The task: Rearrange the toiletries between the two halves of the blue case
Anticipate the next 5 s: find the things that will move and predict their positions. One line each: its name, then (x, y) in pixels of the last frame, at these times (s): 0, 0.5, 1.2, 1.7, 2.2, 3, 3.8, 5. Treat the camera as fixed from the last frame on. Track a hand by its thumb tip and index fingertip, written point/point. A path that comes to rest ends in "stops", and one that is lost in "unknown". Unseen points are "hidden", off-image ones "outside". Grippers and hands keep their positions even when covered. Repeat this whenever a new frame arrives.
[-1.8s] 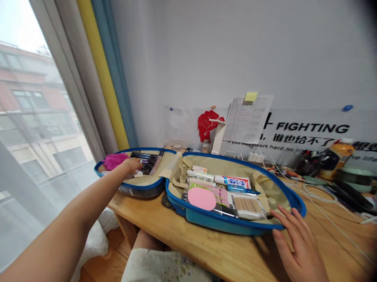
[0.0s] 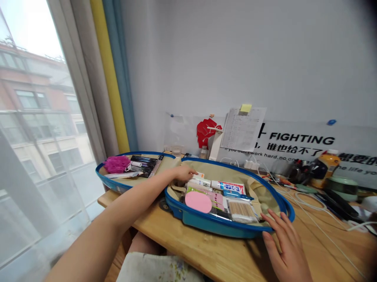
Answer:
small white tube: hidden hidden (149, 157) (196, 174) (195, 174) (193, 177) stops
left hand: (192, 174)/(196, 174) (138, 167)/(140, 165) (150, 159)/(152, 155) (194, 175)/(197, 172) (196, 180)/(196, 177) (176, 152)/(179, 151) (146, 161)/(146, 157) (198, 174)/(198, 170)

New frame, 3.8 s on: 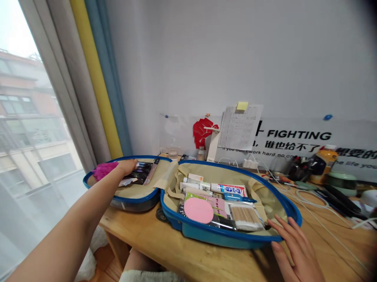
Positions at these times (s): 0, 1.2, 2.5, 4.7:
magenta mesh bath pouf: (104, 170) (104, 170) hidden (251, 191)
flat white packet: (127, 181) (127, 181) hidden (105, 183)
left hand: (141, 167)/(140, 162) (196, 177)/(196, 173) unknown

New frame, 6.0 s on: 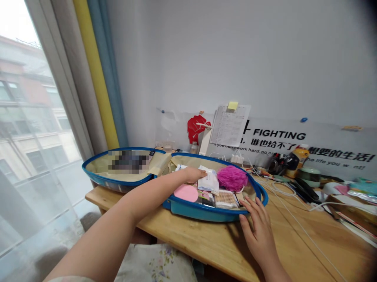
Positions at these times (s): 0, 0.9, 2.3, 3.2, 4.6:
pack of dark toothbrushes: (128, 162) hidden (179, 168) (180, 178) (180, 178)
right hand: (242, 215)/(240, 201) (243, 216)/(240, 202) (241, 215)/(239, 201) (241, 215)/(240, 201) (235, 190)/(233, 187)

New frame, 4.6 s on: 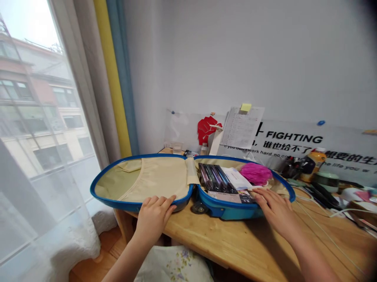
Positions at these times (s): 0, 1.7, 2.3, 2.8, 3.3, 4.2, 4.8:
pack of dark toothbrushes: (217, 182) (217, 166) (143, 166) (147, 168) stops
flat white packet: (237, 178) (237, 178) (237, 178) (237, 178) (237, 178) (231, 177) (228, 173)
left hand: (173, 203)/(174, 196) (139, 203)/(143, 192) stops
right hand: (255, 194)/(250, 190) (235, 161)/(232, 158) (164, 163)/(157, 162) (161, 166)/(157, 166) (159, 170)/(157, 161) (227, 174)/(232, 173) (228, 174)/(230, 172)

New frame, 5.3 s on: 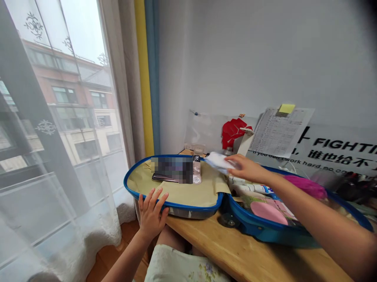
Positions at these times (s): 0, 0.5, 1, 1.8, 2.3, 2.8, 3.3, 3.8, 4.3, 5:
flat white packet: (219, 162) (161, 191) (165, 194) (155, 190) stops
pink oval sponge in clear wrapper: (269, 212) (269, 212) (269, 212) (269, 212) (269, 212) (267, 212) (265, 200) (263, 186) (183, 187) (171, 194)
right hand: (228, 170)/(223, 160) (169, 194)/(163, 189) (166, 188)/(162, 191) (258, 186)/(256, 187) (260, 192)/(258, 193) (277, 224)/(255, 198) unknown

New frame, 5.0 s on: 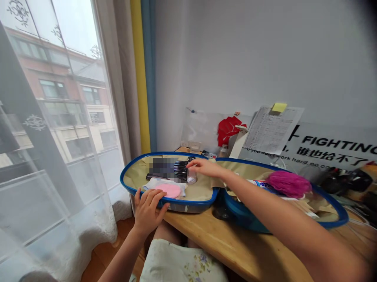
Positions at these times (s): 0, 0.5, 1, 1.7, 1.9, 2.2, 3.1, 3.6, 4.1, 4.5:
magenta mesh bath pouf: (289, 184) (285, 184) (277, 169) (147, 162) (137, 173) (138, 175) stops
toothpaste tube: (263, 185) (263, 185) (263, 185) (263, 185) (263, 185) (263, 185) hidden hidden hidden (168, 174)
right hand: (191, 169)/(187, 169) (270, 178)/(275, 169) (278, 170)/(281, 165) (153, 162)/(154, 155) (142, 176)/(144, 167) (149, 171)/(147, 168) unknown

